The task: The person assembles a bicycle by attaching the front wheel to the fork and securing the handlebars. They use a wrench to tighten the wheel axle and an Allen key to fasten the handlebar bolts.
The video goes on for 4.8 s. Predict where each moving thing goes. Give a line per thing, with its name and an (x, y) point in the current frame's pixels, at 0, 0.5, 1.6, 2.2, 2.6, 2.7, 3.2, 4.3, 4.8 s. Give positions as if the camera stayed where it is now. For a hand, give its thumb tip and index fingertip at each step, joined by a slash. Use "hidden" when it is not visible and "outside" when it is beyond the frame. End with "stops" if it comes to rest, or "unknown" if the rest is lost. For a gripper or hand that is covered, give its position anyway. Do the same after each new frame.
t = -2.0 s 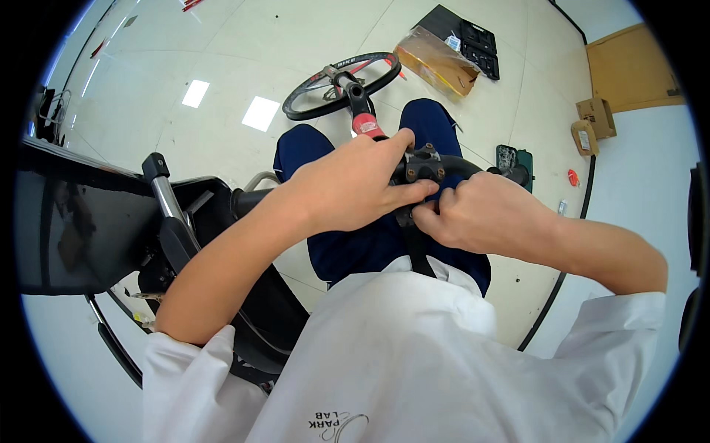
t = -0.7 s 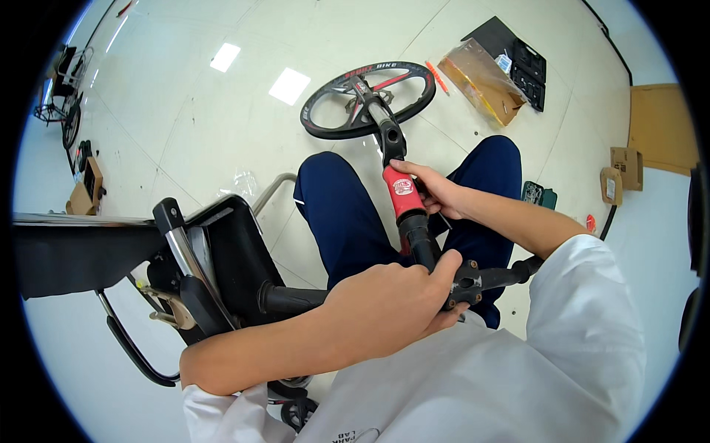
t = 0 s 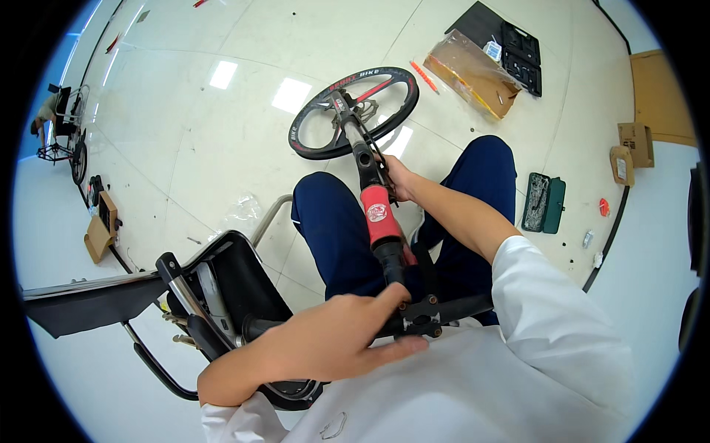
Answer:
bicycle assembly with handlebar, fork and front wheel: (378, 213) (378, 210) (414, 202) (401, 213) (386, 231) (389, 236) (387, 239) (374, 230) (376, 221)
black Allen key: (384, 177) (393, 194) (412, 116) (482, 265) (468, 296) (467, 308) (464, 327) (479, 312) (446, 370)
left hand: (416, 339)/(400, 308) (379, 140)/(362, 155) (373, 152)/(375, 154) (358, 159)/(359, 158) (347, 172)/(352, 171) (349, 179)/(354, 177) (345, 187)/(351, 185) (429, 265)/(424, 263) (433, 260)/(416, 264)
right hand: (373, 151)/(369, 174) (370, 156)/(366, 169) (408, 133)/(434, 131) (507, 285)/(514, 270) (490, 314)/(499, 298) (490, 325)/(498, 310) (483, 338)/(489, 324) (474, 340)/(501, 318) (439, 376)/(455, 370)

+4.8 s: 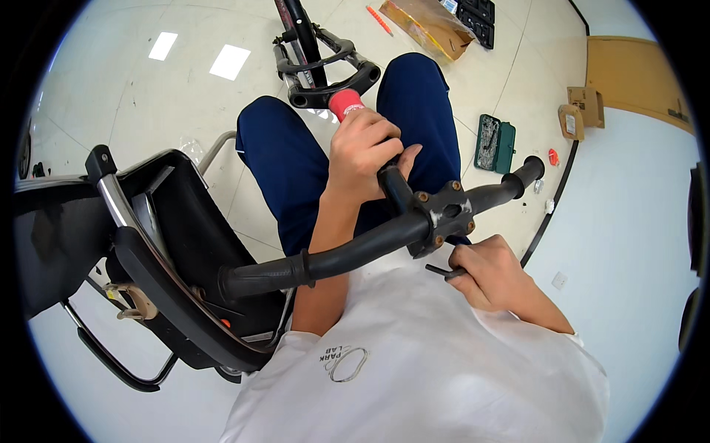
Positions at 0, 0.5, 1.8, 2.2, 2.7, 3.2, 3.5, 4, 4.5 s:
bicycle assembly with handlebar, fork and front wheel: (347, 106) (345, 105) (357, 118) (358, 117) (356, 119) (350, 119) (353, 120) (354, 114) (361, 122)
black Allen key: (448, 274) (442, 263) (444, 268) (434, 274) (432, 274) (449, 267) (474, 256) (434, 272) (409, 281)
left hand: (411, 149)/(394, 151) (410, 146)/(394, 149) (409, 258)/(422, 214) (413, 256)/(425, 211) (419, 266)/(422, 218) (434, 278)/(423, 214) (435, 276)/(427, 209) (409, 218)/(414, 188) (415, 270)/(422, 209)
right hand: (442, 283)/(459, 271) (439, 265)/(458, 259) (442, 267)/(459, 259) (434, 279)/(446, 272) (420, 286)/(423, 282) (462, 272)/(482, 260) (502, 250)/(518, 233) (356, 317)/(345, 300) (404, 310)/(400, 304)

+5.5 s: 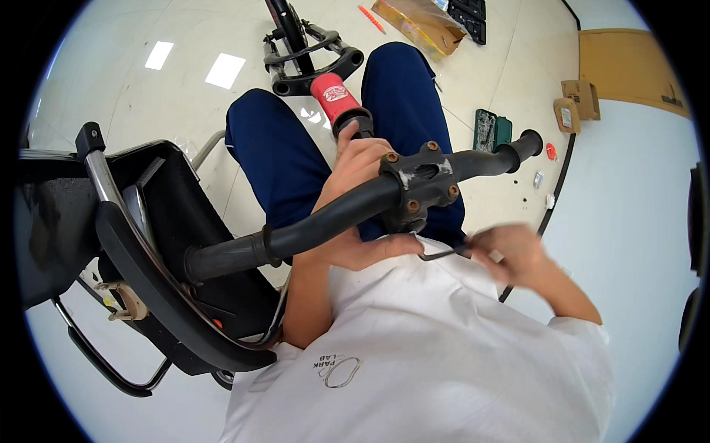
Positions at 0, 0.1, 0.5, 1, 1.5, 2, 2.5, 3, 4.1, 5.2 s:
bicycle assembly with handlebar, fork and front wheel: (335, 96) (341, 98) (346, 99) (347, 99) (339, 110) (330, 111) (340, 106) (340, 101) (333, 111) (369, 66)
black Allen key: (446, 254) (429, 259) (391, 267) (472, 215) (401, 259) (415, 242) (431, 222) hidden (417, 243) (421, 231)
left hand: (422, 256)/(410, 186) (425, 249)/(413, 183) (437, 226)/(423, 172) (429, 209)/(417, 167) (411, 197)/(411, 169) (407, 187)/(408, 157) (422, 189)/(414, 146) (417, 173)/(411, 149) (412, 200)/(403, 177) (139, 102)/(218, 149)
right hand: (468, 254)/(472, 243) (438, 277)/(441, 266) (366, 308)/(355, 297) (506, 167)/(510, 161) (377, 290)/(382, 280) (360, 277)/(371, 280) (376, 280)/(378, 278) (384, 228)/(358, 219) (411, 256)/(427, 255) (410, 246)/(415, 253)

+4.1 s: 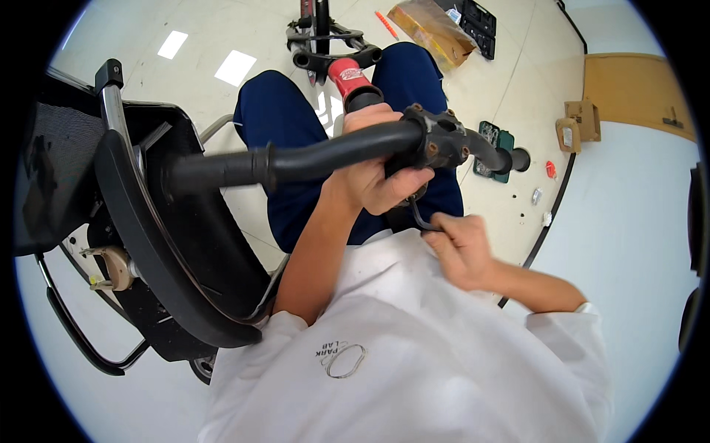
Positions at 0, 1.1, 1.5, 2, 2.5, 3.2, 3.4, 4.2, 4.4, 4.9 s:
bicycle assembly with handlebar, fork and front wheel: (351, 79) (395, 22) (335, 78) (343, 74) (361, 66) (374, 61) (364, 44) (367, 31) (361, 48) (350, 75)
black Allen key: (423, 223) (428, 212) (437, 217) (455, 237) (425, 236) (434, 200) (524, 314) (520, 51) (521, 47) (519, 56)
left hand: (422, 170)/(414, 149) (190, 5)/(251, 60) (202, 273)/(244, 285) (197, 284)/(240, 291) (178, 218)/(217, 239) (206, 187)/(239, 212) (182, 157)/(220, 186) (191, 192)/(230, 219) (194, 224)/(231, 245) (334, 66)/(337, 96)
right hand: (417, 235)/(433, 237) (416, 226)/(420, 235) (447, 228)/(474, 223) (460, 249)/(486, 243) (426, 247)/(450, 250) (401, 230)/(436, 237) (446, 257)/(475, 257) (530, 59)/(531, 79) (529, 56)/(531, 80) (525, 63)/(527, 88)

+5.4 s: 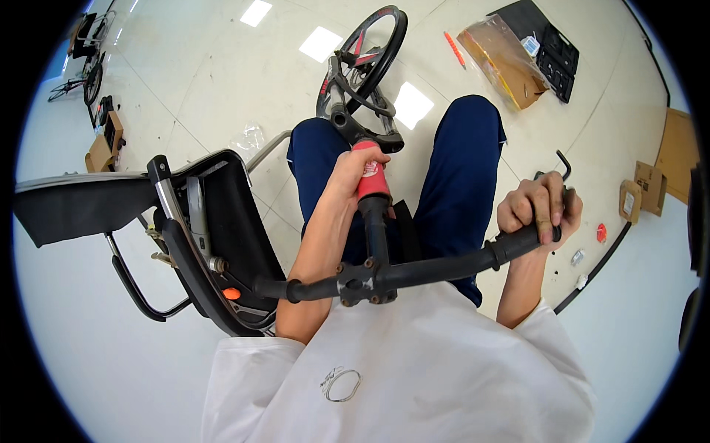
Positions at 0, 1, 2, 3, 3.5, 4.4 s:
bicycle assembly with handlebar, fork and front wheel: (372, 174) (378, 166) (368, 166) (366, 180) (361, 182) (377, 156)
black Allen key: (567, 169) (550, 225) (456, 263) (509, 246) (510, 223) (549, 268)
left hand: (384, 155)/(381, 158) (383, 109)/(385, 120) (368, 113)/(367, 118) (340, 134)/(335, 143) (364, 128)/(337, 114) (388, 135)/(378, 126)
right hand: (581, 196)/(559, 222) (544, 248)/(532, 260) (446, 303)/(458, 289) (488, 295)/(501, 271) (491, 285)/(506, 258) (572, 268)/(562, 254)

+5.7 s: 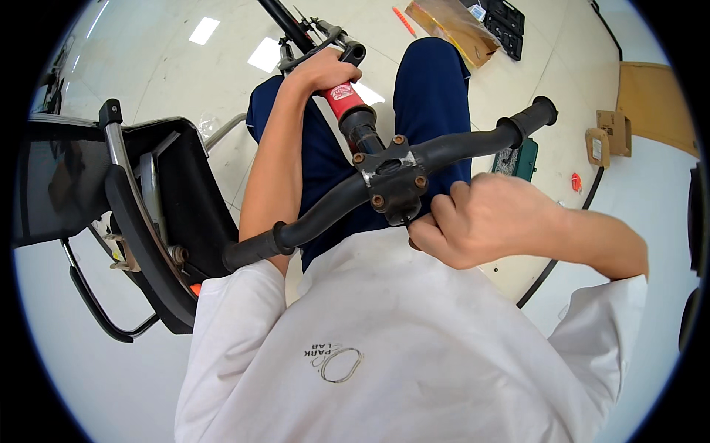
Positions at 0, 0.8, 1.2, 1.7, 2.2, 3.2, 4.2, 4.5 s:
black Allen key: (407, 224) (416, 216) (421, 221) (434, 222) (427, 217) (413, 237) (397, 243) (422, 237)
right hand: (448, 214)/(463, 218) (443, 206)/(469, 213) (441, 208)/(466, 209) (418, 230)/(430, 225) (441, 215)/(460, 215) (408, 245)/(432, 244) (390, 246)/(398, 258) (408, 252)/(416, 258)

